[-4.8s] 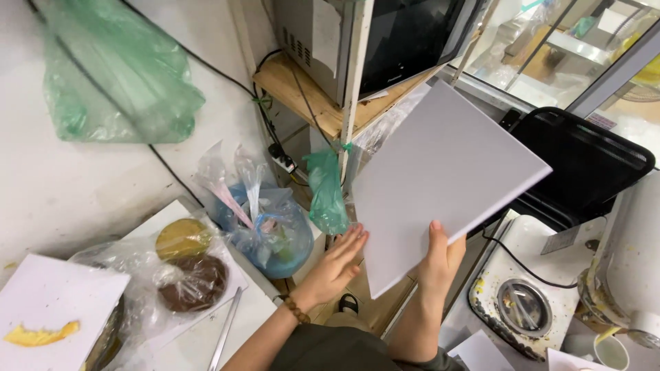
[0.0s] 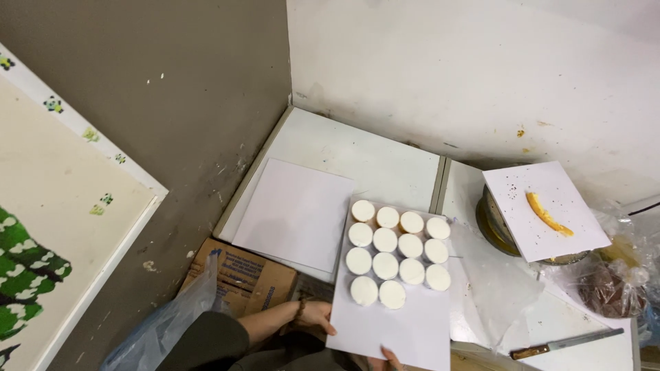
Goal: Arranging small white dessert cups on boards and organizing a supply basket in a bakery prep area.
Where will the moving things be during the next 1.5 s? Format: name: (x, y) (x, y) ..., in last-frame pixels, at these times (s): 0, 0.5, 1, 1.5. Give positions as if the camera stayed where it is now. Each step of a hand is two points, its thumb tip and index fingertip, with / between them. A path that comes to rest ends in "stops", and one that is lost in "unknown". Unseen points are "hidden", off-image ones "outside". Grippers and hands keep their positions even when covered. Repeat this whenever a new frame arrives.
square white board: (294, 214) (294, 214) (298, 207) (305, 199)
large rectangular white board: (394, 283) (392, 276) (395, 256) (406, 239)
left hand: (335, 335)/(346, 325) (338, 313)/(346, 301) (332, 250)/(331, 230) (338, 243)/(337, 223)

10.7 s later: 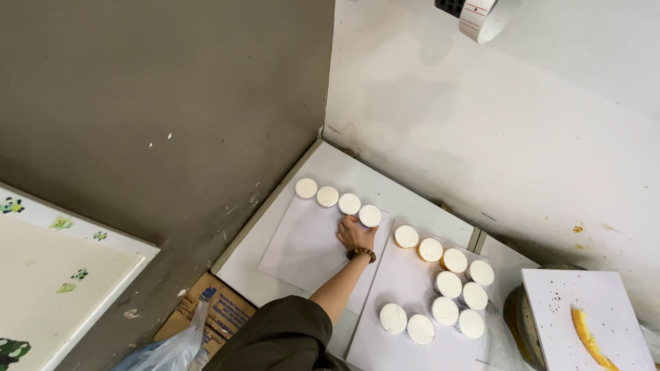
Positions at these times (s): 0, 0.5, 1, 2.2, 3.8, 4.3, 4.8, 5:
white dessert cup: (393, 317) (393, 317) (393, 317) (318, 230) (284, 213) stops
white dessert cup: (420, 329) (420, 329) (420, 329) (418, 335) hidden (331, 238) (311, 223) (311, 223)
left hand: (378, 227)/(355, 218) (378, 229)/(357, 223) (373, 239)/(373, 230) (326, 243)/(303, 210) (304, 239)/(273, 204) (307, 265)/(272, 225) (306, 270)/(269, 238) (304, 268)/(271, 237)

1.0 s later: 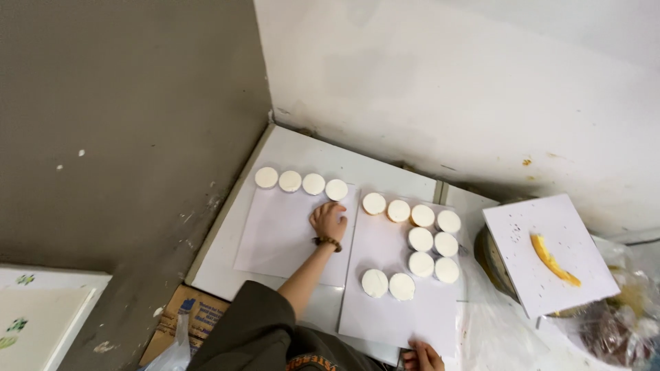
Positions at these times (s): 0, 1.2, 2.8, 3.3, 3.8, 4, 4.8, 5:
white dessert cup: (374, 282) (285, 220) (248, 215) stops
white dessert cup: (401, 286) (403, 296) hidden (304, 225) (280, 216) stops
white dessert cup: (421, 264) (421, 264) (421, 264) (421, 264) (421, 264) (421, 264) (355, 243) (315, 222)
left hand: (343, 216)/(341, 207) (297, 230)/(266, 203) (274, 232)/(233, 203) (282, 256)/(237, 226) (283, 262)/(238, 239) stops
right hand: (418, 342)/(410, 343) (395, 305)/(413, 293) unknown

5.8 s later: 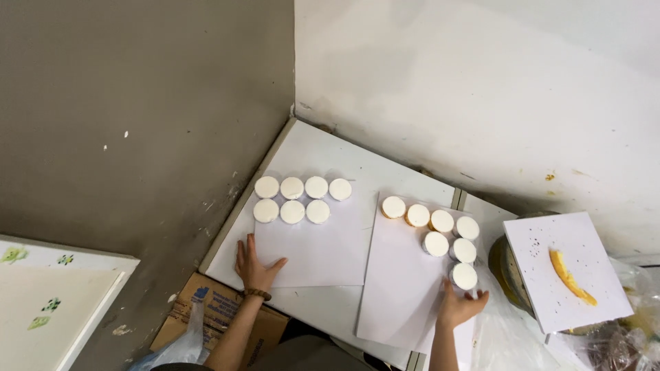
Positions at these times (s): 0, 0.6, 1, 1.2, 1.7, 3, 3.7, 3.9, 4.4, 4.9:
white dessert cup: (464, 276) (355, 228) (342, 222) stops
white dessert cup: (436, 244) (436, 244) (436, 244) (436, 244) (433, 249) (262, 246) stops
white dessert cup: (464, 250) (464, 250) (464, 250) (464, 250) (464, 250) (464, 250) (464, 250) (464, 250) (359, 271) (286, 255)
left hand: (287, 262)/(249, 235) (285, 260)/(245, 235) (286, 262)/(246, 237) (286, 263)/(244, 238) (282, 261)/(239, 237) (269, 272)/(235, 246) (273, 273)/(229, 236) (271, 271)/(228, 230) (269, 272)/(236, 243) (270, 272)/(244, 245)
right hand: (446, 278)/(490, 292) (346, 236)/(376, 218) (334, 229)/(368, 207) (361, 247)/(388, 232) (415, 248)/(443, 254) (260, 261)/(273, 239) (393, 285)/(407, 277) (445, 276)/(485, 277) (354, 284)/(383, 262) (281, 270)/(302, 246)

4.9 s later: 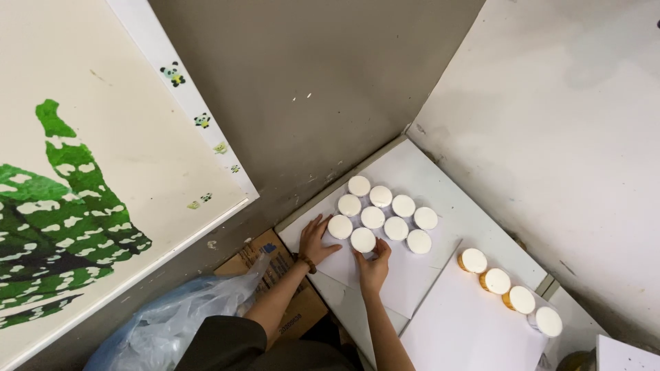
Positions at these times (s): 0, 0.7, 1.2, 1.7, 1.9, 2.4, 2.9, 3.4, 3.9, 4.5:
white dessert cup: (548, 322) (548, 322) (545, 320) (425, 304) (386, 259) stops
white-topped orange dessert cup: (520, 300) (520, 300) (520, 300) (520, 300) (520, 300) (520, 300) (521, 297) (453, 314) (410, 276) (408, 282)
left hand: (341, 248)/(330, 215) (340, 248)/(329, 213) (337, 246)/(323, 210) (337, 247)/(323, 207) (337, 247)/(322, 208) (339, 251)/(325, 211) (338, 251)/(322, 210) (337, 253)/(322, 211) (331, 260)/(315, 218) (349, 296)/(357, 271)
right hand: (354, 249)/(380, 238) (472, 280)/(491, 295) (526, 306)/(576, 347) (413, 307)/(454, 307) (375, 266)/(411, 254) (387, 269)/(420, 256) (499, 294)/(553, 312) (439, 315)/(485, 320) (397, 285)/(441, 279) (363, 297)/(377, 276)

